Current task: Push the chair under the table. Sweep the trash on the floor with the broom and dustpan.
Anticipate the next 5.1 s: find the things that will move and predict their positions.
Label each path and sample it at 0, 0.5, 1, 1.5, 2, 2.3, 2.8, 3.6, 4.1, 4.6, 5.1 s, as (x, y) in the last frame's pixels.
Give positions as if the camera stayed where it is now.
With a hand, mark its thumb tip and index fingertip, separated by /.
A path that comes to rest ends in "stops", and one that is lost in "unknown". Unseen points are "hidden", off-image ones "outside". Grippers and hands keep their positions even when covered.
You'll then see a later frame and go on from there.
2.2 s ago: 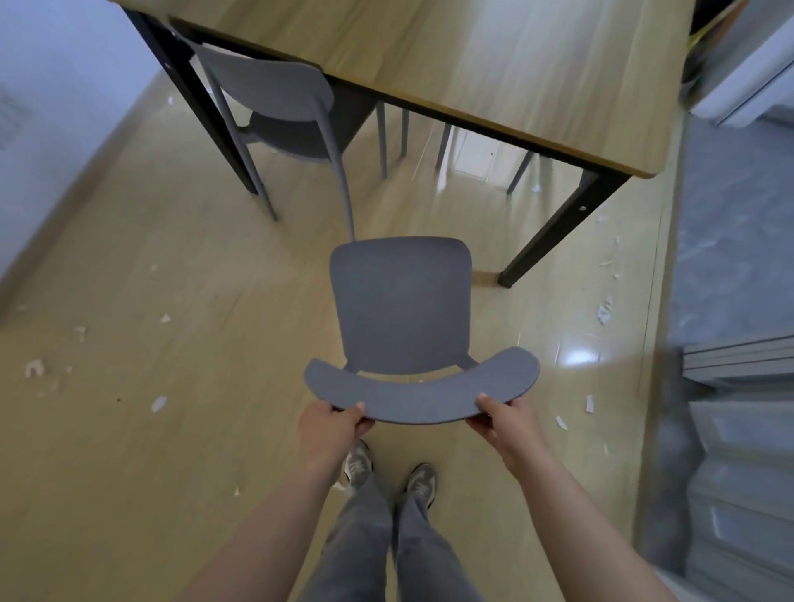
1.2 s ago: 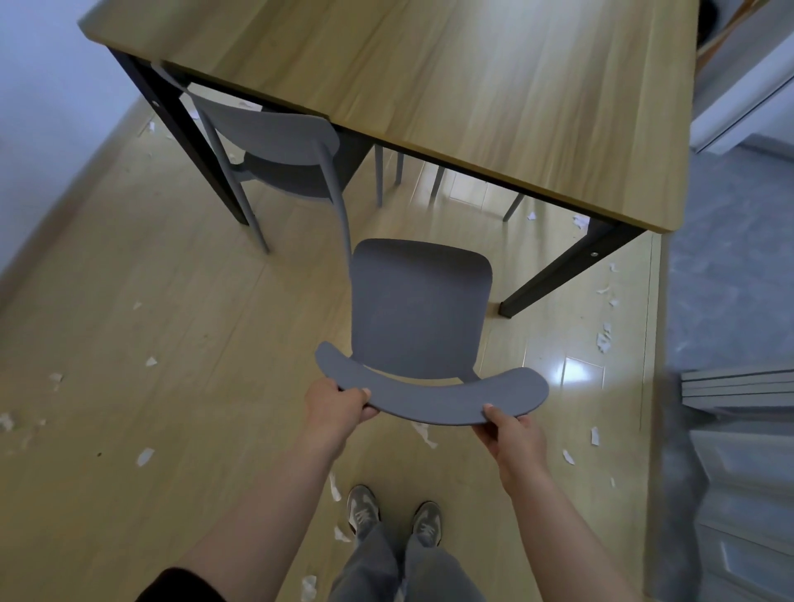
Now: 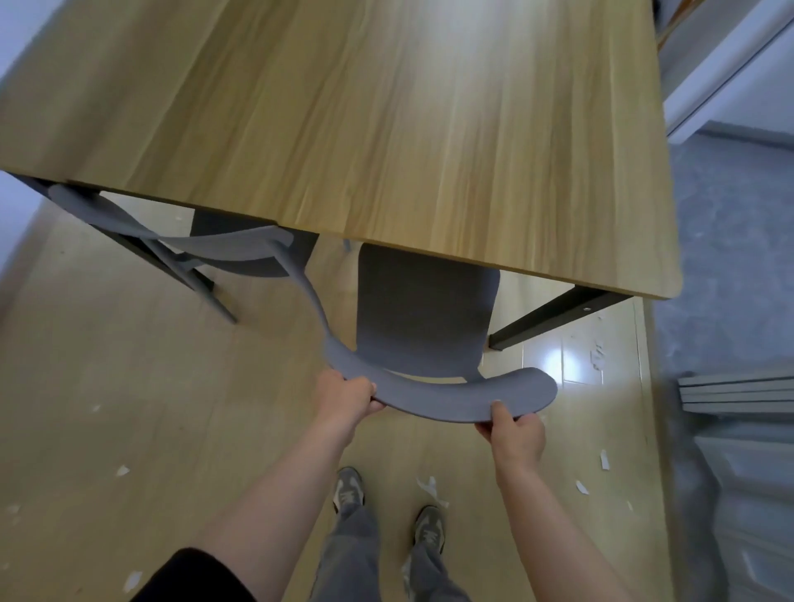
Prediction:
gray plastic chair: (426, 344) (424, 325) (434, 325) (437, 327) (437, 300) (441, 289) (445, 284) (445, 284) (445, 284) (445, 284) hidden
left hand: (368, 392)/(368, 380) (373, 348)/(372, 339) (383, 342)/(389, 341) (378, 332)/(381, 330) (390, 300)/(386, 294) (388, 274)/(379, 265) (399, 286)/(389, 288) (581, 328)/(570, 305) outside outside outside
right hand: (496, 405)/(488, 412) (498, 367)/(492, 374) (506, 366)/(496, 372) (502, 368)/(487, 376) (506, 310)/(500, 318) (501, 297)/(493, 302) (493, 302)/(486, 307) (683, 375)/(674, 361) outside outside outside

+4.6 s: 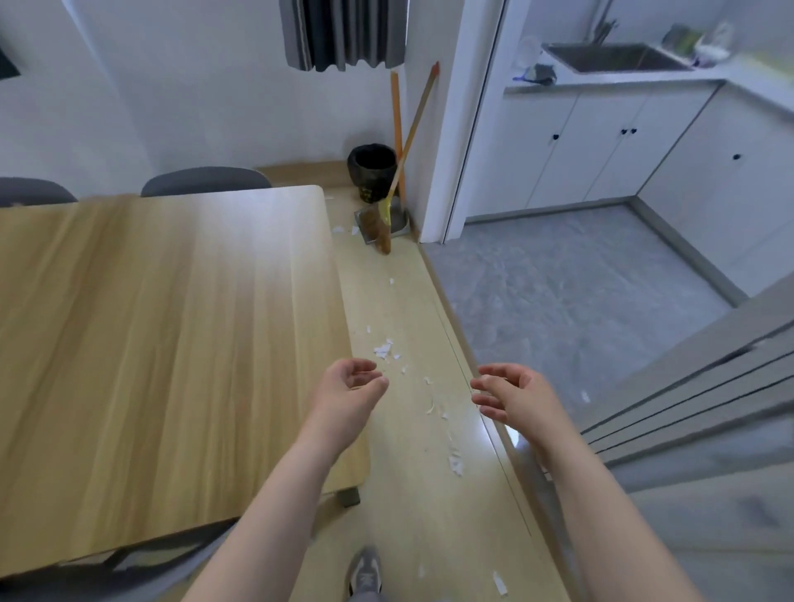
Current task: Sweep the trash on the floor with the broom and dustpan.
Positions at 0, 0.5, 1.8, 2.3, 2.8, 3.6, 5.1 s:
yellow broom with red-tipped handle: (404, 155) (404, 155) (404, 155) (404, 155) (406, 153) (410, 178) (435, 146)
left hand: (391, 379)/(380, 367) (453, 247)/(440, 246) (400, 96)/(397, 93) (382, 71)/(381, 68) (364, 65)/(364, 62) (367, 76)/(368, 72) (392, 77)/(391, 80)
right hand: (485, 379)/(478, 370) (515, 257)/(511, 252) (455, 90)/(452, 89) (433, 63)/(429, 65) (421, 58)/(420, 56) (432, 88)/(432, 92) (448, 31)/(450, 34)

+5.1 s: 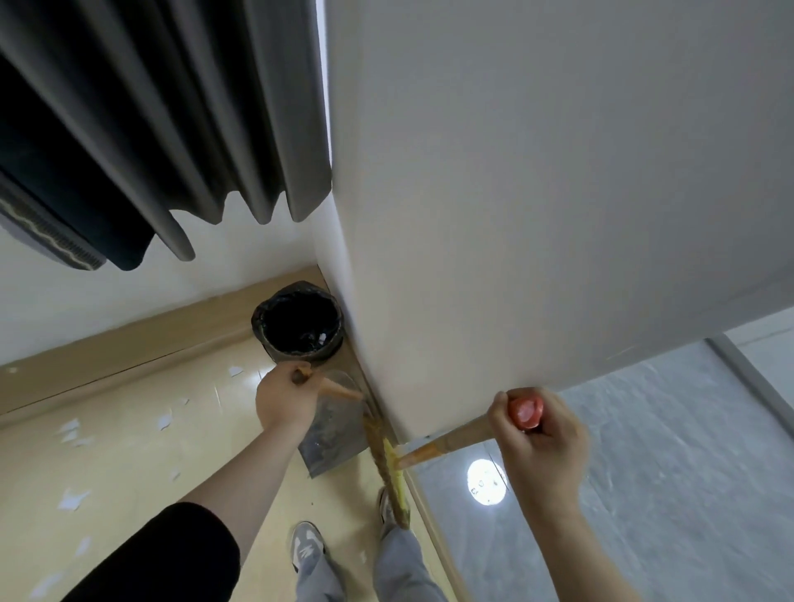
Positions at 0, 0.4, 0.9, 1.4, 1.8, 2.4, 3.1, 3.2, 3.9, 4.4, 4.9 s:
yellow broom with red-tipped handle: (434, 448) (420, 451) (380, 499) (373, 591) (389, 553) (389, 544) (399, 556) (401, 569) (326, 526) (350, 574) (310, 590)
gray dustpan with orange handle: (333, 420) (302, 440) (256, 491) (231, 580) outside (272, 589) (273, 574) (276, 573) outside outside outside
left hand: (315, 373)/(313, 368) (285, 418)/(280, 410) (145, 574)/(143, 558) outside outside outside outside outside outside outside outside
right hand: (501, 398)/(513, 426) (493, 398)/(519, 430) (435, 526)/(456, 527) outside outside outside outside outside outside outside outside

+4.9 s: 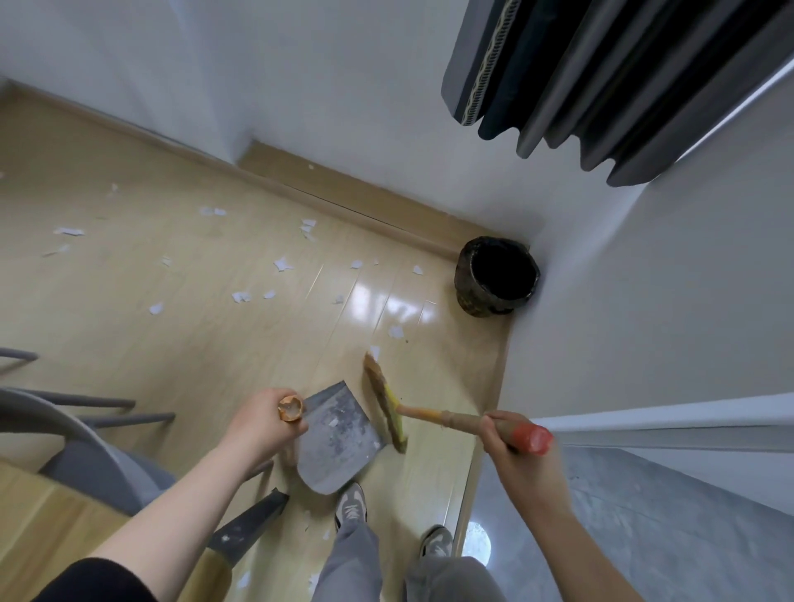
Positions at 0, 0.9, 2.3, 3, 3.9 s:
yellow broom with red-tipped handle: (437, 417) (478, 304) (494, 229) (489, 178) (484, 147)
gray dustpan with orange handle: (333, 437) (364, 343) (393, 271) (395, 215) (407, 205)
bunch of white paper scraps: hidden hidden (392, 260) (391, 206) (403, 197)
left hand: (305, 419)/(306, 414) (342, 337)/(341, 336) (353, 270)/(359, 261) (369, 218)/(374, 208) (387, 209)/(388, 207)
right hand: (467, 418)/(458, 427) (498, 309)/(512, 322) (522, 228)/(538, 229) (512, 170)/(510, 175) (502, 147)/(509, 141)

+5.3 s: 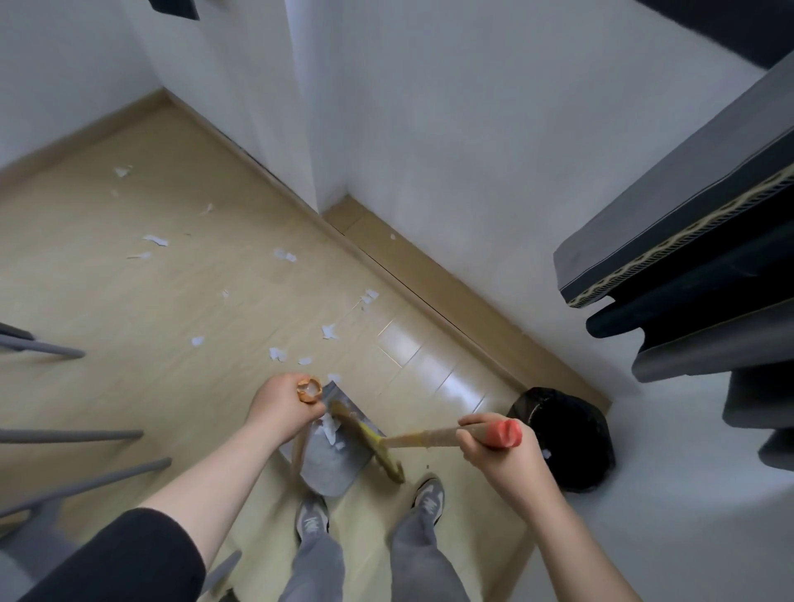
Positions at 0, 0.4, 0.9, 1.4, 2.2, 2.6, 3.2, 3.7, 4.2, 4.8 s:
yellow broom with red-tipped handle: (422, 438) (403, 419) (363, 382) (314, 398) (388, 256) (382, 245) (332, 289) (329, 325) (318, 297) (275, 324)
gray dustpan with orange handle: (330, 444) (300, 449) (264, 440) (244, 440) (272, 370) (279, 350) (263, 371) (258, 380) (251, 381) (206, 397)
bunch of white paper scraps: (330, 429) (297, 432) (256, 428) (233, 421) (265, 353) (272, 337) (252, 356) (247, 363) (244, 369) (196, 387)
left hand: (320, 407)/(312, 405) (266, 432)/(260, 427) (237, 445)/(237, 438) (216, 436)/(216, 433) (248, 395)/(249, 380) (255, 371)/(257, 356) (240, 375)/(241, 368) (241, 381)/(241, 377) (226, 392)/(228, 384) (180, 419)/(179, 406)
right hand: (462, 436)/(443, 434) (430, 416)/(413, 424) (379, 385)/(378, 390) (364, 379)/(331, 378) (412, 251)/(418, 260) (395, 246)/(395, 252) (379, 280)/(344, 265) (353, 323)/(347, 326) (358, 284)/(341, 284) (288, 317)/(296, 321)

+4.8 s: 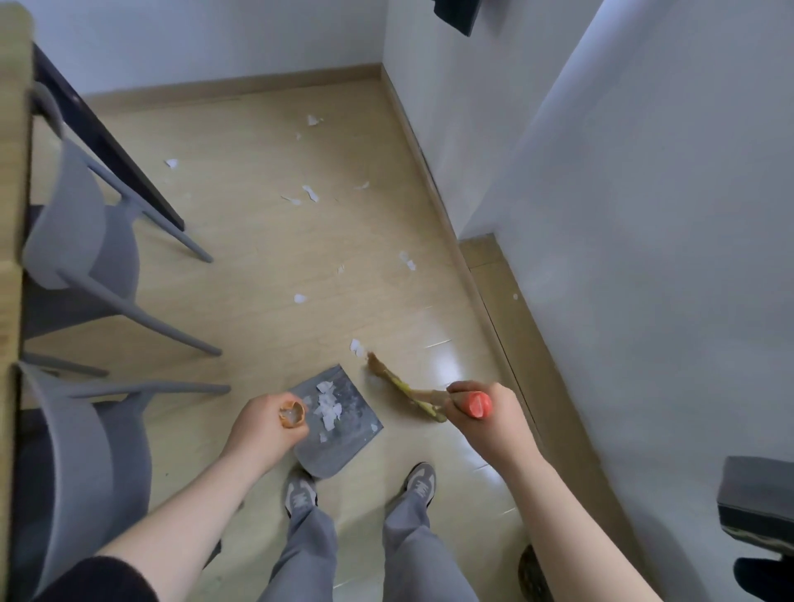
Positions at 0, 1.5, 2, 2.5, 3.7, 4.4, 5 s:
yellow broom with red-tipped handle: (432, 397) (355, 385) (524, 331) (648, 255) (690, 191) (698, 206) (542, 198)
gray dustpan with orange handle: (331, 422) (277, 407) (365, 344) (468, 273) (549, 225) (528, 232) (417, 275)
bunch of white paper scraps: (328, 407) (269, 390) (363, 329) (468, 259) (548, 217) (533, 223) (420, 260)
left hand: (303, 432)/(307, 419) (253, 397)/(252, 394) (348, 333)/(347, 329) (448, 261)/(446, 257) (542, 215)/(541, 215) (497, 234)/(506, 224) (372, 283)/(381, 263)
right hand: (450, 402)/(451, 404) (414, 379)/(382, 367) (590, 339)/(586, 347) (700, 265)/(692, 275) (729, 197)/(721, 200) (732, 216)/(727, 196) (573, 193)/(564, 193)

